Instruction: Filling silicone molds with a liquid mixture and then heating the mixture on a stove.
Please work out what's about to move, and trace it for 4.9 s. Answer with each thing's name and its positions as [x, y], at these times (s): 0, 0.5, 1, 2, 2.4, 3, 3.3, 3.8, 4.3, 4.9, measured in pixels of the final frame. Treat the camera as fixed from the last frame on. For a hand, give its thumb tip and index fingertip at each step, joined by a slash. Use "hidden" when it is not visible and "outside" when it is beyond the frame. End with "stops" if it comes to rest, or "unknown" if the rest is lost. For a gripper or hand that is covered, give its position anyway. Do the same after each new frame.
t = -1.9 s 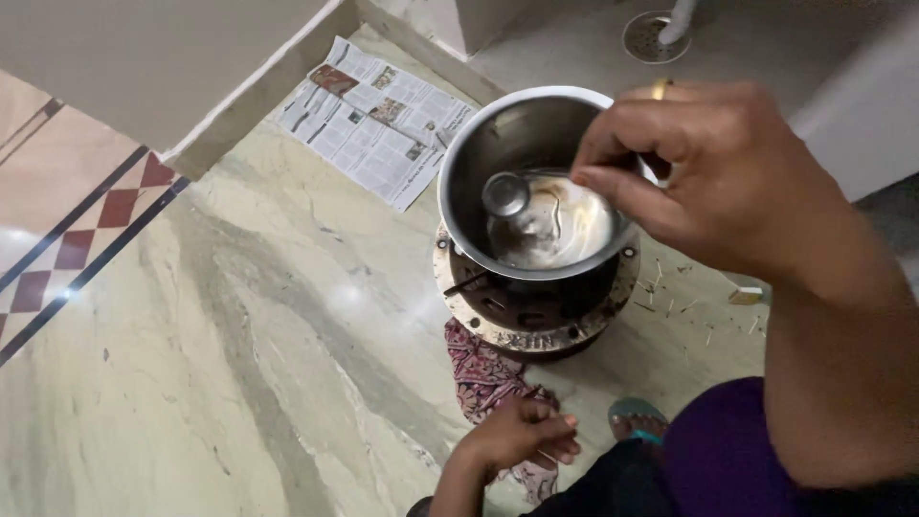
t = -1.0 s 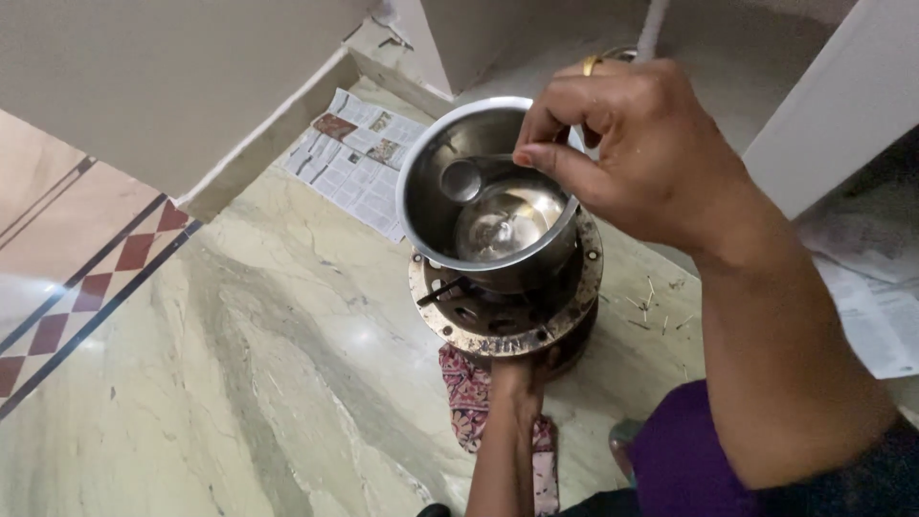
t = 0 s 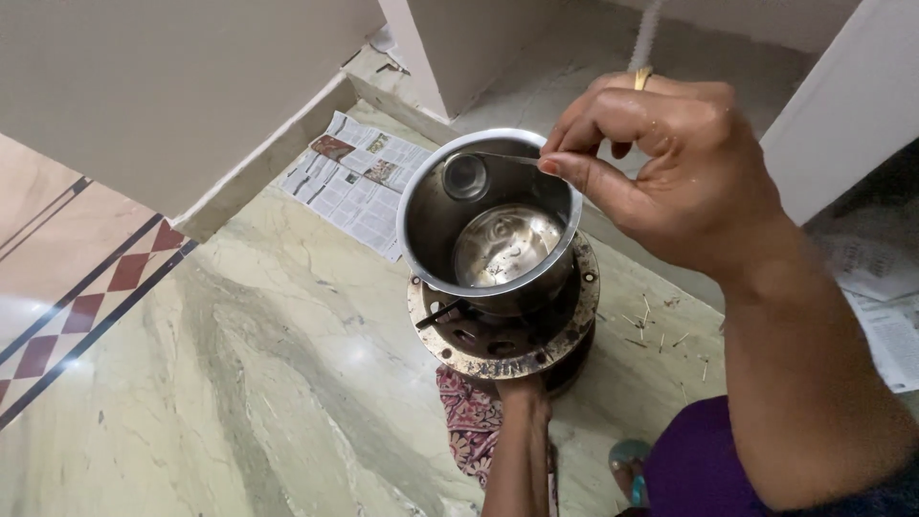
small steel ladle: [503, 162] [518, 161] [512, 166] [508, 181] [506, 162] [493, 206] [499, 200] [524, 192] [536, 206] [528, 193]
pink patterned cloth: [472, 428] [472, 428] [472, 428] [472, 428] [472, 428] [467, 435] [371, 384] [434, 280] [424, 292] [405, 314]
left hand: [507, 342]/[507, 328] [527, 337]/[534, 325] [523, 345]/[519, 327] [503, 331]/[519, 311] [543, 383]/[548, 375] [489, 463]/[479, 469] [362, 360]/[363, 350] [435, 205]/[427, 221] [403, 202]/[418, 241] [392, 246]/[399, 281]
right hand: [549, 163]/[566, 165] [567, 159]/[587, 160] [555, 170]/[572, 172] [546, 195]/[566, 198] [554, 169]/[574, 172] [534, 197]/[546, 195] [534, 179]/[549, 178] [548, 167]/[557, 157] [549, 191]/[556, 181] [559, 191]/[566, 180]

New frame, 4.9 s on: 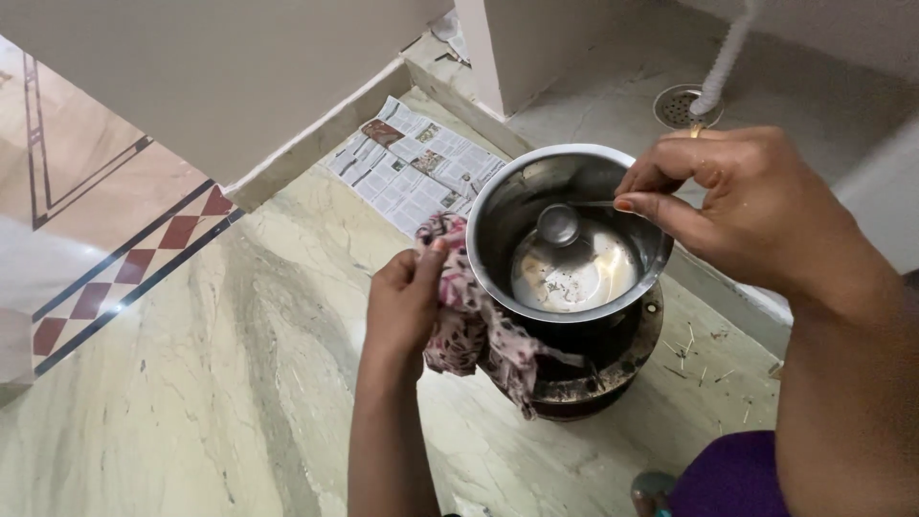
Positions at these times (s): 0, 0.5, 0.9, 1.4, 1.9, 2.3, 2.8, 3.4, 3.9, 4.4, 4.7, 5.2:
steel pot with flared rim: [570, 238] [570, 238] [570, 238] [570, 238] [557, 239] [553, 259] [553, 302] hidden hidden hidden hidden hidden
small steel ladle: [592, 208] [596, 212] [603, 212] [579, 235] [583, 231] [563, 241] [590, 300] outside hidden hidden hidden hidden
pink patterned cloth: [471, 316] [489, 275] [449, 308] [471, 228] [488, 279] [482, 289] [483, 378] hidden hidden hidden hidden hidden
left hand: [442, 245]/[443, 279] [488, 248]/[478, 248] [409, 272]/[400, 251] [504, 232]/[478, 225] [490, 250]/[442, 266] [476, 298]/[472, 293] [451, 340]/[448, 322] outside outside unknown
right hand: [625, 209]/[632, 200] [623, 213]/[627, 205] [626, 210]/[631, 199] [583, 231]/[605, 231] [593, 229]/[606, 226] [599, 271]/[601, 259] [631, 362]/[633, 350] unknown

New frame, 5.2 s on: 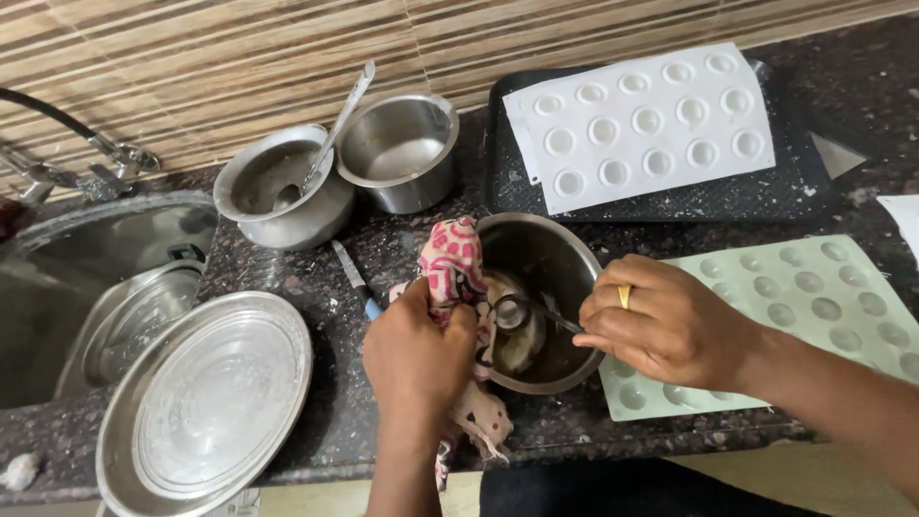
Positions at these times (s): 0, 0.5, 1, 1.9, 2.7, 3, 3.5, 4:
steel pot with flared rim: [526, 303] [534, 293] [535, 286] [546, 304] [547, 306] stops
small steel ladle: [546, 316] [550, 314] [555, 303] [569, 329] [579, 324] [574, 337] [588, 316] [599, 311]
pink patterned cloth: [462, 323] [474, 312] [480, 310] [486, 318] [489, 323] [490, 322] [486, 324] [487, 332]
left hand: [460, 305]/[444, 300] [473, 295]/[454, 286] [476, 291]/[456, 291] [488, 312]/[466, 314] [492, 316]/[470, 310] [493, 313]/[469, 312] [489, 315]/[465, 315] [489, 321]/[468, 313]
right hand: [582, 351]/[601, 337] [579, 345]/[602, 333] [587, 337]/[605, 324] [606, 373]/[630, 363] [612, 352]/[635, 341] [597, 365]/[625, 355] [614, 285]/[632, 288] [627, 258]/[649, 268]

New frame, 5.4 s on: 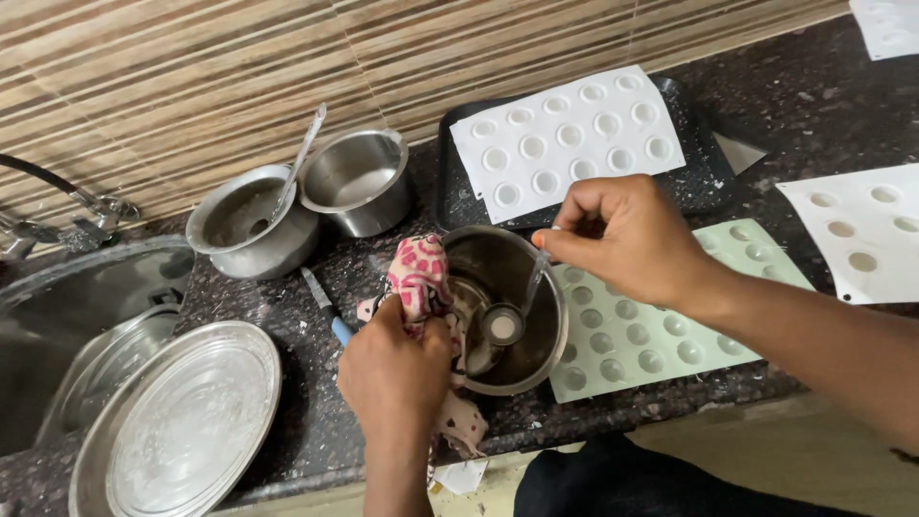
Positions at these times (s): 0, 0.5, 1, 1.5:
left hand: [431, 323]/[409, 316] [430, 309]/[407, 308] [423, 309]/[403, 297] [422, 304]/[403, 302]

